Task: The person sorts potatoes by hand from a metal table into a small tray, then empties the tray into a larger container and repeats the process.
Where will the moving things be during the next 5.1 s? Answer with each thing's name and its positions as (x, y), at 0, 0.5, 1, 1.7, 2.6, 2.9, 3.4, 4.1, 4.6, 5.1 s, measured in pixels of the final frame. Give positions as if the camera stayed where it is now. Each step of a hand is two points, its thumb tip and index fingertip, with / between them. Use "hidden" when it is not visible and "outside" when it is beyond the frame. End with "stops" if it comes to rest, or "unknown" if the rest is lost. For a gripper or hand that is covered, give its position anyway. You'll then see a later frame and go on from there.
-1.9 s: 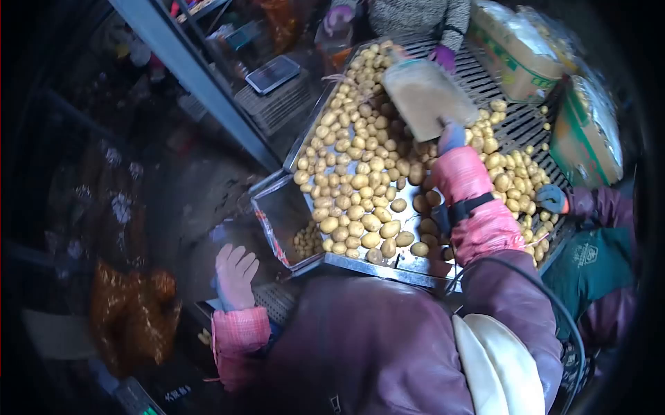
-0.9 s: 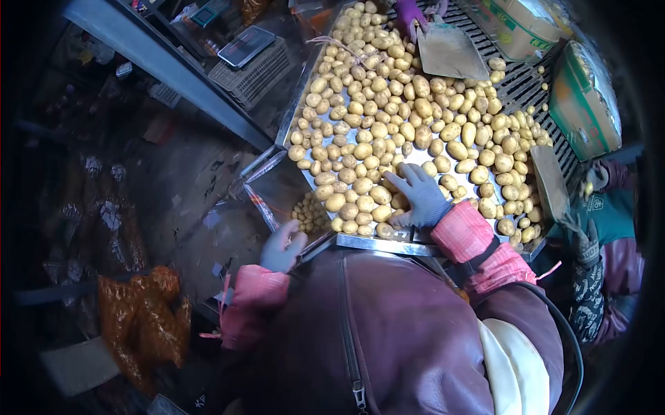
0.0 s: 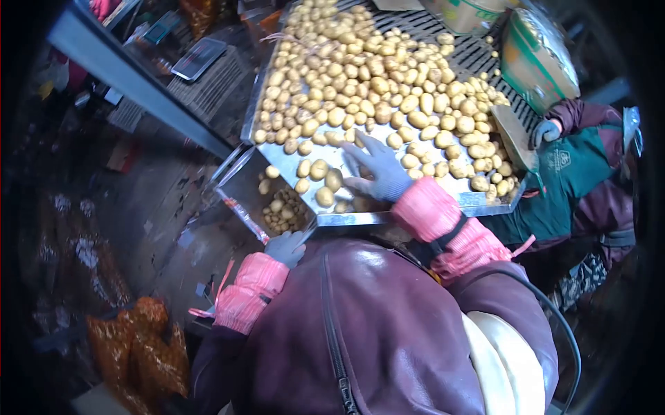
handful of yellow potatoes: hidden hidden hidden (310, 184) (302, 159) (305, 170) (319, 165) (306, 168) (316, 190) (330, 198)
left hand: (303, 247)/(299, 240) (301, 248)/(299, 236) (299, 242)/(293, 228) (306, 159)/(317, 160) (280, 142)/(306, 135) (282, 146)/(310, 140) (297, 143)/(329, 137) (285, 147)/(311, 138) (300, 160)/(327, 156) (310, 174)/(336, 168)
right hand: (346, 183)/(344, 143) (392, 177)/(390, 148) (412, 130)/(409, 114) (371, 129)/(369, 112) (344, 103)/(334, 83) (371, 82)/(364, 65) (367, 83)/(371, 64) (360, 84)/(355, 76) (317, 158)/(311, 145) (356, 190)/(345, 176)

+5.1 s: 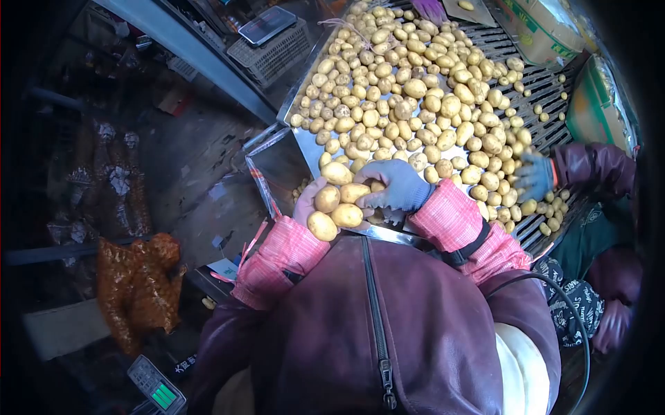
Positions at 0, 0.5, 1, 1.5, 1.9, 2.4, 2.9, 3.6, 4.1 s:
handful of yellow potatoes: (336, 202) (333, 199) (338, 207) (329, 203) (344, 199) (359, 218) (283, 236) (199, 318) hidden
large knobbly potato: hidden (386, 184) (368, 197) (406, 218) (449, 286) hidden hidden hidden hidden
left hand: (321, 174)/(352, 174) (323, 172)/(354, 171) (338, 183)/(361, 186) (318, 173)/(347, 172) (335, 165)/(365, 170) (361, 188)/(382, 191) (284, 214)/(298, 223) (185, 313)/(189, 310) (330, 211)/(327, 186)
right hand: (362, 203)/(358, 185) (400, 187)/(384, 180) (379, 203)/(374, 191) (418, 222)/(411, 217) (456, 287)/(450, 287) (479, 200)/(450, 201) (336, 179)/(332, 154) (346, 211)/(337, 194) (406, 220)/(407, 211)

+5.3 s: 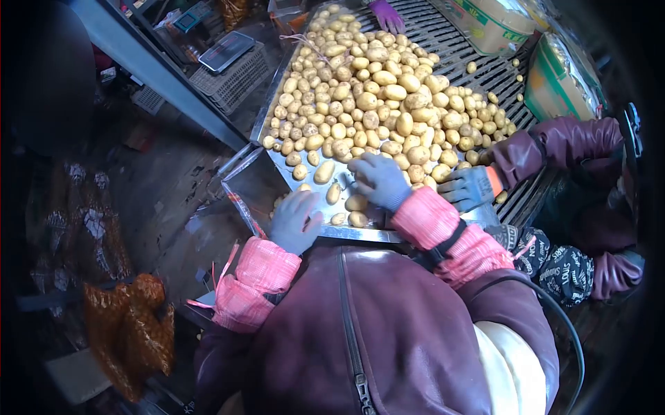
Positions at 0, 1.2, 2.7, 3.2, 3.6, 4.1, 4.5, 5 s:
handful of yellow potatoes: hidden (333, 213) (319, 196) (317, 202) (325, 199) (325, 201) (328, 201) (331, 197)
left hand: (319, 216)/(316, 195) (334, 188)/(346, 191) (303, 165)/(331, 179) (296, 169)/(328, 163) (304, 171)/(338, 170) (307, 170)/(339, 171) (312, 169)/(342, 170) (325, 166)/(351, 174)
right hand: (357, 183)/(351, 166) (408, 163)/(403, 143) (360, 112)/(356, 96) (339, 173)/(339, 152) (381, 181)/(381, 157) (418, 159)/(418, 142) (413, 159)/(415, 138) (409, 163)/(417, 151)

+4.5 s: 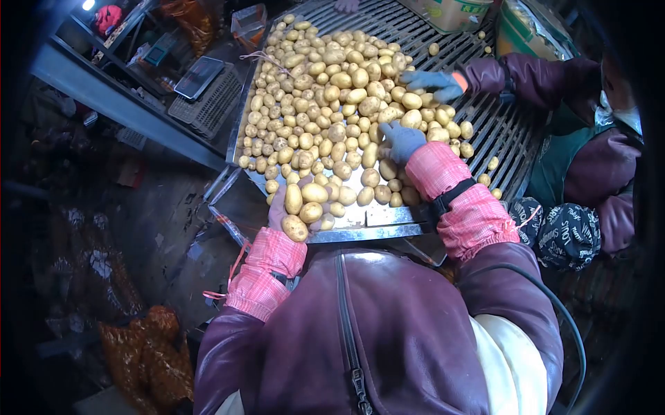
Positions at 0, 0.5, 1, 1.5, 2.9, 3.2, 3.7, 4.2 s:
handful of yellow potatoes: (303, 209) (301, 205) (297, 212) (221, 359) hidden hidden hidden hidden
handful of yellow potatoes: hidden (383, 145) (360, 153) (264, 251) hidden hidden hidden hidden
left hand: (281, 181)/(313, 176) (289, 176)/(317, 179) (272, 194)/(299, 181) (202, 359)/(206, 342) (336, 238)/(334, 213) (327, 219)/(323, 200) (337, 213)/(333, 196) (323, 199)/(324, 189)
right hand: (384, 152)/(383, 131) (379, 157)/(386, 143) (359, 161)/(355, 144) (260, 251)/(245, 244) (361, 236)/(354, 231) (389, 184)/(388, 166) (378, 183)/(375, 163) (345, 193)/(341, 175)

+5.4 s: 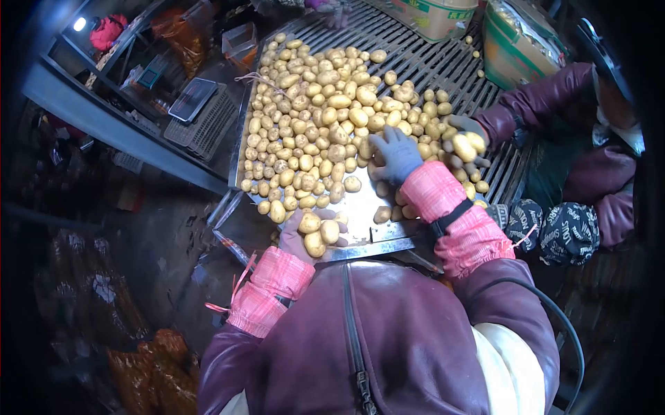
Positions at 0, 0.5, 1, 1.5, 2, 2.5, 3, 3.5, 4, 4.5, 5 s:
handful of yellow potatoes: (318, 232) (318, 229) (335, 218) (348, 207) (350, 198) (354, 198) (351, 198) (308, 222) (238, 379) (237, 389) hidden
left hand: (293, 205)/(331, 217) (294, 202)/(334, 216) (324, 187)/(349, 193) (341, 178)/(354, 184) (340, 180)/(349, 184) (333, 183)/(343, 188) (333, 183)/(343, 184) (281, 222)/(302, 206) (208, 399)/(212, 382) (229, 398)/(227, 389) (274, 237)/(252, 216)
right hand: (377, 171)/(372, 140) (390, 188)/(380, 168) (379, 175)/(376, 157) (370, 177)/(358, 167) (366, 184)/(353, 169) (381, 200)/(356, 181) (363, 192)/(348, 182) (311, 223)/(304, 205) (230, 385)/(219, 381) (230, 356)/(218, 352) (328, 256)/(316, 247)

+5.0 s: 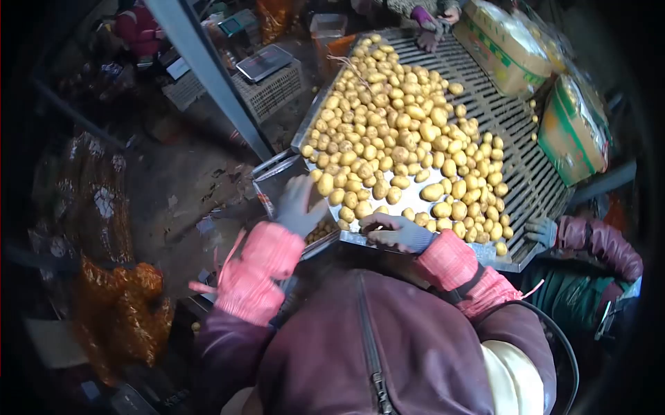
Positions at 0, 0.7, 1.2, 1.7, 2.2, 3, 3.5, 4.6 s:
left hand: (324, 204)/(310, 177) (339, 205)/(336, 188) (358, 213)/(360, 194) (366, 187)/(376, 194) (375, 193)/(383, 204) (356, 176)/(381, 188) (353, 172)/(377, 183) (346, 185)/(360, 186)
right hand: (370, 237)/(360, 227) (391, 192)/(389, 179) (425, 192)/(427, 182) (386, 210)/(391, 181) (433, 208)/(433, 191) (437, 193)/(442, 178) (414, 207)/(411, 192) (425, 142)/(414, 135)

